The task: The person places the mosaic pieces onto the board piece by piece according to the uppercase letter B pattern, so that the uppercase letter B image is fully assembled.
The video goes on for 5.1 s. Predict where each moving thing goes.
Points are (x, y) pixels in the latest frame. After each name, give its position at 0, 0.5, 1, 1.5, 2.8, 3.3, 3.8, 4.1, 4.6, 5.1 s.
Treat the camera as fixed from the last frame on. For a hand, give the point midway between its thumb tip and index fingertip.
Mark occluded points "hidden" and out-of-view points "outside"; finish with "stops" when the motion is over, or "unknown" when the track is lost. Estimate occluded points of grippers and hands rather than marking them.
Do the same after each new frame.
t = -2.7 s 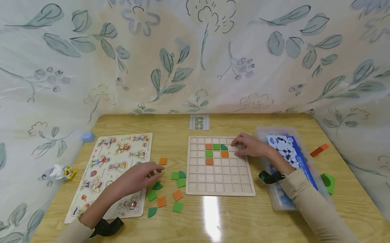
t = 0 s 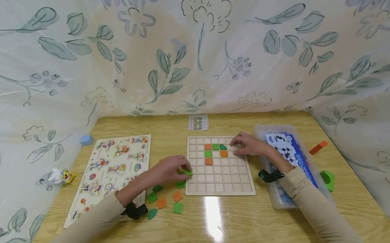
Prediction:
light green square tile: (188, 173) (213, 169) (217, 165) (218, 162) stops
left hand: (190, 176) (214, 173) (222, 167) (223, 165) (221, 164) (221, 166) (197, 170) (182, 176) (182, 178) (180, 180)

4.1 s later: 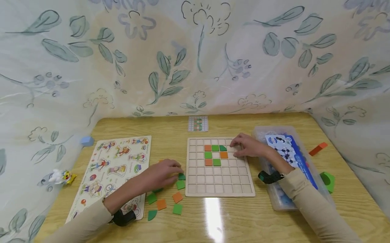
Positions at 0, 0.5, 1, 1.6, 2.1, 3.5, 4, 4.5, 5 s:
dark green quarter-circle tile: (182, 177) (182, 178) (181, 176) (179, 175) (178, 175) hidden (154, 173) (153, 171) (153, 170)
left hand: (182, 176) (182, 179) (180, 181) (182, 179) (181, 178) (173, 177) (163, 178) (156, 176) (155, 174)

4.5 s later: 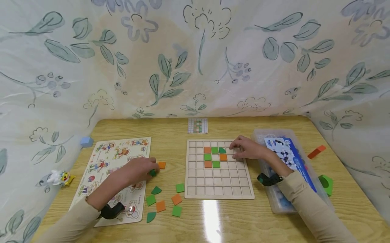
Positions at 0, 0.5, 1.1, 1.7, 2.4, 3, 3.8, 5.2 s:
dark green quarter-circle tile: (153, 173) (152, 171) (159, 168) (177, 159) (196, 164) (218, 164) (224, 163) (225, 168)
left hand: (156, 177) (154, 175) (160, 171) (179, 162) (198, 165) (220, 165) (227, 166) (229, 174)

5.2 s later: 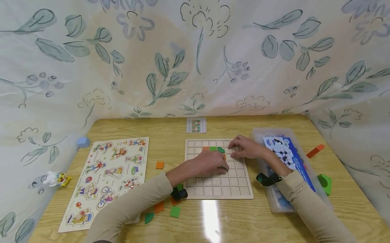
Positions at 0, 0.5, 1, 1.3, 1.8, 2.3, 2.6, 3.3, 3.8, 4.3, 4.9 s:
left hand: (227, 174) (228, 173) (227, 173) (227, 170) (225, 166) (215, 172) (186, 185) (157, 198) (158, 199) (152, 205) (152, 203)

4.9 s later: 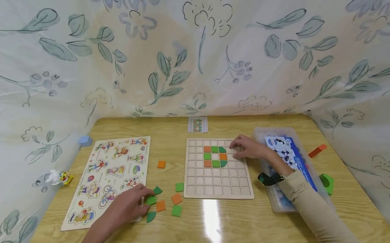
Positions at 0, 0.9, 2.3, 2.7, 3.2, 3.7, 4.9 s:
light green square tile: (151, 200) (206, 174) stops
orange square tile: (160, 206) (160, 206) (160, 206) (160, 206) (160, 206) (160, 206) (160, 197)
left hand: (153, 202) (205, 175) (194, 177) (162, 186) (166, 204) (164, 210) (165, 197)

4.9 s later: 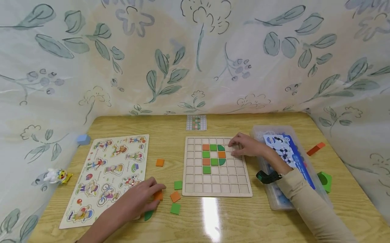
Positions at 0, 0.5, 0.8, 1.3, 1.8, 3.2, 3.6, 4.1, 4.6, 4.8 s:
orange square tile: (158, 196) (167, 179) (187, 170) (212, 170) stops
left hand: (164, 195) (172, 181) (191, 173) (217, 173) (222, 172) (219, 176) (201, 168) (167, 171) (159, 186) (159, 193)

